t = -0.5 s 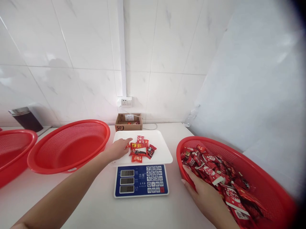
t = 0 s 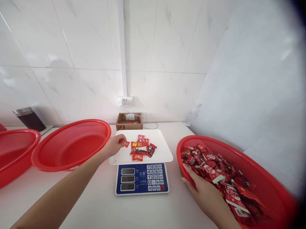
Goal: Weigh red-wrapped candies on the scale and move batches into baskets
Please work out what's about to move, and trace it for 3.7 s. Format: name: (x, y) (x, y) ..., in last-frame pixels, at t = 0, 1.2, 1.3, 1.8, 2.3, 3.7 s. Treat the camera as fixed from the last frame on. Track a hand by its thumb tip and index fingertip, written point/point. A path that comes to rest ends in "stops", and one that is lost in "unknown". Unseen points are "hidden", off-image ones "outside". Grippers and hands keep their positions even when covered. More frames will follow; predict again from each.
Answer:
small red candy: (127, 144) (75, 150) (75, 150) (75, 150) (75, 150) hidden
bunch of red-wrapped candies: (139, 148) (140, 148) (139, 146) (115, 148) (88, 150) hidden
red and white wrapped candy: (141, 138) (141, 138) (141, 138) (141, 138) (143, 138) (70, 146)
left hand: (126, 142)/(126, 143) (140, 152)/(138, 143) (139, 151)/(138, 142) (106, 133)/(105, 127) (144, 140)/(143, 135) (104, 134)/(106, 132)

